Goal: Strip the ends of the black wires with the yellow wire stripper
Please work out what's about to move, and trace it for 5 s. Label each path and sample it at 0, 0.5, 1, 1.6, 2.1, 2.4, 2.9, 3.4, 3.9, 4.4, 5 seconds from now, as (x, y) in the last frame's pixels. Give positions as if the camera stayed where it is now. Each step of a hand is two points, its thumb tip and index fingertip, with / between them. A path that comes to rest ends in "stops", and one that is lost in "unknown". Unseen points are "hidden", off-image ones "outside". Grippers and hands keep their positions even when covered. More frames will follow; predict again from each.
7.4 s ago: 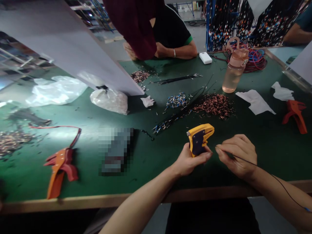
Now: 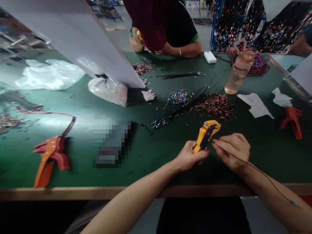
yellow and navy wire stripper: (206, 136) (188, 124) (197, 130) (198, 131) (204, 139) (204, 138) (204, 138) (204, 139) (203, 138) (194, 129) (193, 126)
thin black wire with blue tip: (253, 166) (236, 138) (227, 139) (241, 127) (239, 127) (236, 128) (235, 129) (235, 130) (236, 131) (236, 130) (235, 135)
left hand: (214, 154)/(203, 156) (199, 144)/(203, 138) (204, 151)/(208, 142) (201, 153)/(210, 144) (205, 162)/(213, 151) (205, 162)/(213, 150) (206, 162)/(213, 151) (207, 161)/(214, 151) (209, 157)/(209, 154) (204, 149)/(204, 147) (200, 147)/(206, 135)
right hand: (215, 143)/(212, 145) (219, 135)/(216, 139) (213, 139)/(211, 141) (232, 127)/(231, 134) (231, 125)/(230, 131) (229, 126)/(227, 130) (226, 127)/(226, 132) (225, 128)/(225, 135) (226, 129)/(226, 138) (227, 128)/(227, 137) (221, 132)/(220, 139)

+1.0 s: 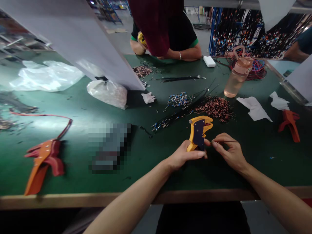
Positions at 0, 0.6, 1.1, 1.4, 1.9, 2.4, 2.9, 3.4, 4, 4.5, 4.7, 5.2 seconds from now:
yellow and navy wire stripper: (198, 133) (199, 134) (205, 142) (205, 142) (205, 142) (205, 142) (204, 141) (195, 132) (194, 129) (189, 126) (191, 128) (202, 136)
thin black wire with blue tip: (227, 142) (241, 130) (239, 130) (236, 132) (236, 132) (236, 133) (236, 134) (237, 133) (236, 138) (245, 130) (242, 133) (240, 155)
left hand: (206, 155)/(209, 145) (203, 156)/(211, 147) (206, 166)/(214, 154) (206, 165)/(214, 154) (207, 165)/(214, 154) (208, 164)/(214, 154) (210, 160)/(210, 157) (205, 153)/(205, 150) (201, 150)/(207, 138) (197, 143)/(203, 136) (198, 146)/(204, 137) (209, 159)/(211, 149)
right hand: (213, 142)/(212, 145) (233, 130)/(232, 137) (231, 129)/(230, 134) (230, 129)/(228, 134) (227, 130)/(226, 135) (226, 131)/(226, 138) (227, 132)/(227, 142) (228, 131)/(227, 140) (221, 135)/(221, 142) (231, 129)/(230, 135) (230, 130)/(230, 136) (224, 142)/(221, 144)

